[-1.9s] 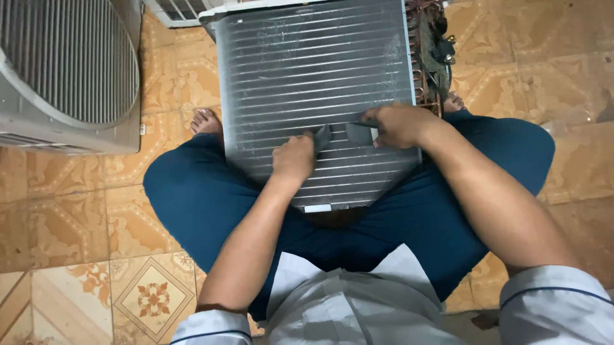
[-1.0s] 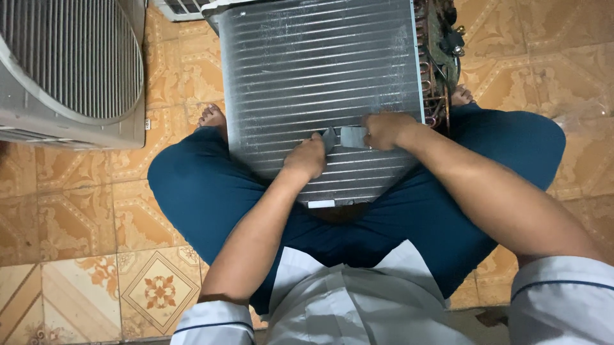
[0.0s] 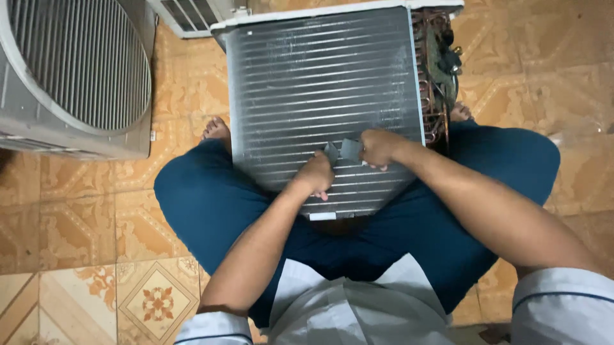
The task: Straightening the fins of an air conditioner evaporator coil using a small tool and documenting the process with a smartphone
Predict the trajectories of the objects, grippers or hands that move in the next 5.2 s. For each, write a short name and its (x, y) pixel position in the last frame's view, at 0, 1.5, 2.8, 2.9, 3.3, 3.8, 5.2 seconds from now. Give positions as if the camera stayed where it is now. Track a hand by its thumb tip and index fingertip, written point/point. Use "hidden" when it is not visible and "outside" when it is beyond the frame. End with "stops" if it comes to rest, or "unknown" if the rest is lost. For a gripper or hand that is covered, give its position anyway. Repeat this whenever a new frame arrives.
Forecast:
small gray metal scraper blade: (331, 152) (329, 152) (316, 136) (321, 141) (332, 150) (329, 151) (323, 142)
wide metal scraper with white handle: (353, 150) (352, 151) (354, 129) (354, 139) (351, 150) (350, 149) (356, 146)
left hand: (326, 177)/(315, 161) (325, 175)/(315, 160) (317, 167)/(307, 148) (317, 170)/(309, 149) (322, 174)/(318, 157) (321, 175)/(315, 161) (315, 167)/(312, 152)
right hand: (367, 158)/(372, 167) (367, 159)/(372, 167) (362, 140)/(369, 142) (364, 146)/(371, 152) (361, 154)/(369, 156) (362, 154)/(370, 161) (367, 160)/(377, 150)

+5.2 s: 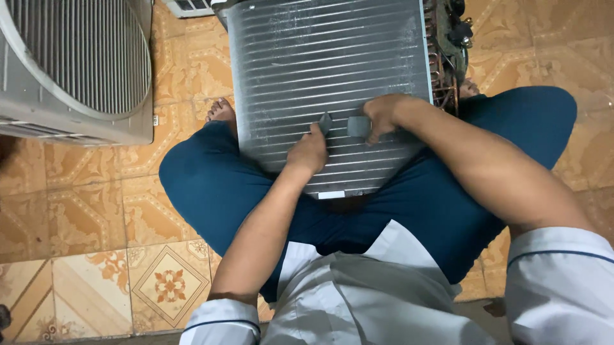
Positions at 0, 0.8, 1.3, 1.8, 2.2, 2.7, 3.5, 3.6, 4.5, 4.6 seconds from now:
wide metal scraper with white handle: (360, 127) (365, 116) (373, 120) (363, 121) (365, 125) (364, 127) (356, 127) stops
right hand: (371, 141)/(382, 130) (380, 128)/(386, 117) (390, 128)/(393, 117) (386, 128)/(387, 124) (384, 134)/(389, 127) (380, 134)/(387, 127) (367, 136)/(372, 122) (367, 137)/(373, 125) (375, 131)/(379, 127) (375, 130)/(379, 126)

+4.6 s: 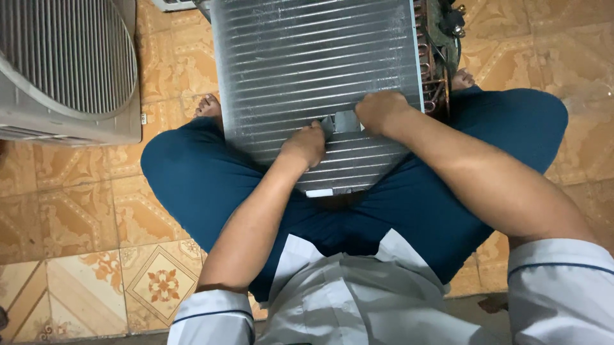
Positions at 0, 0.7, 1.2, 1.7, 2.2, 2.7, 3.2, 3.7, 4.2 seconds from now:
wide metal scraper with white handle: (349, 121) (353, 122) (352, 122) (354, 120) (353, 117) (361, 118) (365, 112) (368, 102) (366, 113)
left hand: (315, 145)/(312, 131) (313, 144)/(315, 125) (313, 142)/(313, 128) (311, 151)/(312, 122) (312, 149)/(312, 125) (314, 148)/(315, 121) (311, 143)/(312, 115) (311, 146)/(310, 120) (317, 147)/(319, 123)
right hand: (370, 123)/(374, 120) (373, 126)/(380, 120) (373, 122)/(378, 117) (375, 116)/(377, 116) (375, 120)/(378, 113) (381, 122)/(384, 116) (387, 111)/(391, 112) (391, 108)/(395, 103) (386, 113)/(391, 110)

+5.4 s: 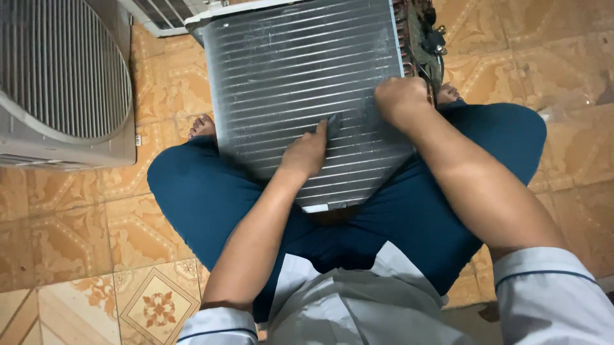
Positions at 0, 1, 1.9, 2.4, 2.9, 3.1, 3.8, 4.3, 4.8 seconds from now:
small gray metal scraper blade: (334, 126) (333, 138) (306, 125) (319, 137) (315, 137) (318, 139) (312, 140) stops
wide metal scraper with white handle: (370, 110) (371, 109) (355, 115) (347, 126) (345, 127) (343, 127) (344, 130) (340, 135) (339, 136)
left hand: (316, 150)/(321, 125) (311, 160)/(328, 133) (297, 148)/(296, 121) (308, 156)/(310, 131) (304, 157)/(306, 132) (306, 156)/(308, 132) (301, 154)/(299, 139) (299, 157)/(300, 152) (305, 163)/(303, 153)
right hand: (392, 101)/(391, 102) (394, 95)/(393, 102) (379, 117)/(384, 111) (362, 131)/(367, 120) (361, 132)/(366, 122) (359, 132)/(365, 122) (361, 138)/(365, 130) stops

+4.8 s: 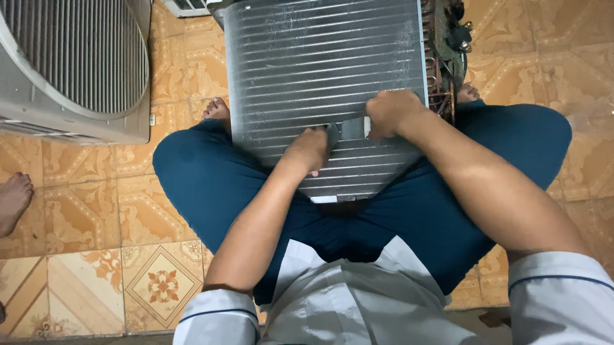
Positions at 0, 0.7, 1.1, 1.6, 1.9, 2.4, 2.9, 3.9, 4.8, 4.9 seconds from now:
left hand: (320, 154)/(318, 143) (324, 156)/(321, 149) (328, 162)/(322, 151) (328, 157)/(320, 137) (328, 155)/(322, 144) (329, 153)/(325, 137) (329, 133)/(327, 121) (318, 155)/(315, 133) stops
right hand: (375, 132)/(380, 125) (371, 130)/(377, 129) (371, 133)/(375, 131) (373, 132)/(375, 129) (373, 131)/(373, 125) (365, 131)/(371, 132) (364, 131)/(368, 127) (374, 139)/(381, 138) (361, 141)/(379, 137) (361, 140)/(379, 137)

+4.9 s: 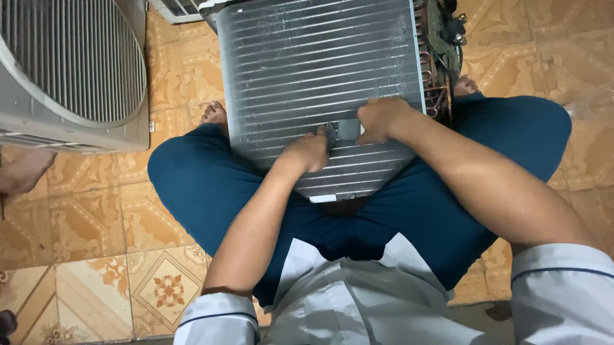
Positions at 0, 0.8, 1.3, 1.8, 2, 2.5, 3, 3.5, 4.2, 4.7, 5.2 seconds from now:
left hand: (320, 154)/(318, 131) (324, 154)/(317, 131) (330, 159)/(321, 136) (326, 157)/(319, 147) (327, 156)/(321, 146) (331, 155)/(324, 144) (334, 155)/(327, 141) (329, 148)/(327, 144) (326, 151)/(318, 138) (328, 153)/(321, 142) (326, 151)/(321, 144)
right hand: (359, 138)/(377, 135) (362, 138)/(377, 136) (354, 136)/(373, 135) (362, 124)/(375, 131) (364, 124)/(373, 130) (369, 123)/(375, 130) (365, 133)/(370, 138) (361, 131)/(366, 133) (367, 127)/(370, 133) (362, 131)/(368, 135) (361, 134)/(367, 136)

